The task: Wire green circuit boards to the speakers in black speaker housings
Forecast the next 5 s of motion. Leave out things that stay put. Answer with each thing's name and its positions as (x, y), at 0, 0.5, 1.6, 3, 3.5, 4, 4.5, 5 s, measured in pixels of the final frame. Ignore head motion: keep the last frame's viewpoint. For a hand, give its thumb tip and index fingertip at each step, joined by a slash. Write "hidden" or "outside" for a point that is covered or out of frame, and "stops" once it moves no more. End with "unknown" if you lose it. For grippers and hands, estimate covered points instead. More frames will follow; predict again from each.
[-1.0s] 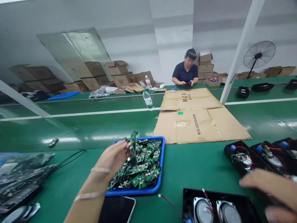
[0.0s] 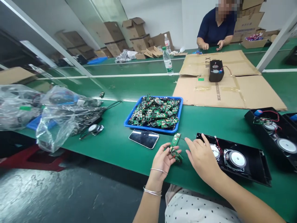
green circuit board: (175, 154) (185, 160) (194, 149) hidden hidden (194, 165) (202, 166) (214, 156)
left hand: (171, 147)/(170, 145) (182, 156)/(180, 144) (193, 155)/(187, 150) unknown
right hand: (188, 150)/(183, 142) (204, 157)/(200, 153) (207, 153)/(204, 155) unknown

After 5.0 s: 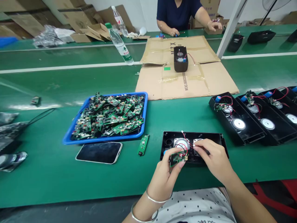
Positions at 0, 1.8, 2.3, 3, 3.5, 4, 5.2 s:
green circuit board: (179, 158) hidden hidden (179, 147) (182, 148) (184, 151) (184, 151)
right hand: (196, 146)/(193, 149) (181, 149)/(188, 148) (176, 152)/(182, 143) (201, 143)/(198, 143) (197, 149)/(195, 154) (195, 152)/(192, 158) (194, 153)/(191, 159)

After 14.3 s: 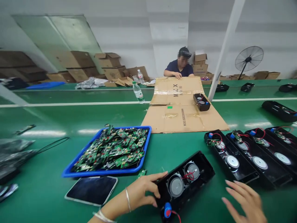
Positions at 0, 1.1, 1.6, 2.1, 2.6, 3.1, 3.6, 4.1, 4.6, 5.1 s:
green circuit board: (142, 174) (137, 190) (128, 190) (128, 199) (144, 193) (156, 196) (161, 200) (161, 203) outside (187, 200)
black speaker housing with two speakers: (185, 183) (199, 192) stops
left hand: (161, 203)/(162, 202) (136, 197)/(130, 179) (126, 203)/(125, 189) (129, 208)/(139, 187) (146, 201)/(147, 190) (155, 211)/(157, 196) (160, 221)/(159, 206) (163, 214)/(164, 195) outside (190, 206)/(190, 199)
right hand: (229, 201)/(228, 190) (185, 221)/(179, 218) outside (177, 205)/(172, 198) (176, 194)/(173, 197) (167, 201)/(164, 208) (169, 206)/(166, 214) (167, 216)/(164, 215) (210, 189)/(212, 190) (201, 188)/(202, 194)

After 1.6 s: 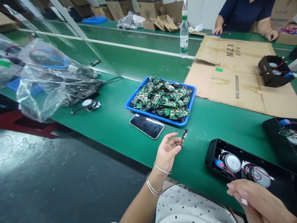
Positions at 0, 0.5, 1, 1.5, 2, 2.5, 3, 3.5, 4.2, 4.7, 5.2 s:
green circuit board: (184, 138) (189, 147) (209, 150) (232, 162) (239, 168) (232, 168) (249, 206) (259, 179) (255, 171) (258, 174) (257, 173)
left hand: (182, 147)/(176, 135) (190, 154)/(191, 139) (207, 156)/(206, 147) (222, 171)/(223, 159) (225, 180)/(228, 169) (222, 174)/(222, 159) (239, 213)/(242, 203) (253, 182)/(249, 174) (248, 172)/(251, 160) (251, 176)/(260, 175) (248, 173)/(260, 174)
right hand: (241, 202)/(236, 197) (240, 174)/(234, 166) (242, 166)/(241, 168) (233, 168)/(232, 173) (236, 173)/(233, 178) (235, 180)/(230, 178) (276, 177)/(275, 179) (255, 168)/(253, 173) (256, 177)/(254, 181) (257, 178)/(256, 184) (255, 175)/(250, 168)

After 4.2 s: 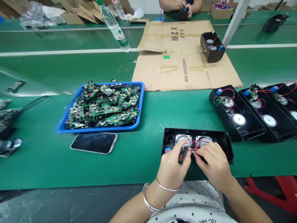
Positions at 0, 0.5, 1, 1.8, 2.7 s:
green circuit board: (187, 151) (190, 152) (189, 151) (180, 146) (185, 143)
left hand: (188, 152)/(189, 140) (189, 154)/(196, 150) (186, 153)/(195, 149) (181, 151)/(185, 140) (185, 146)/(186, 132)
right hand: (197, 152)/(195, 156) (197, 153)/(197, 158) (196, 151)/(193, 146) (211, 144)/(208, 145) (195, 153)/(190, 157)

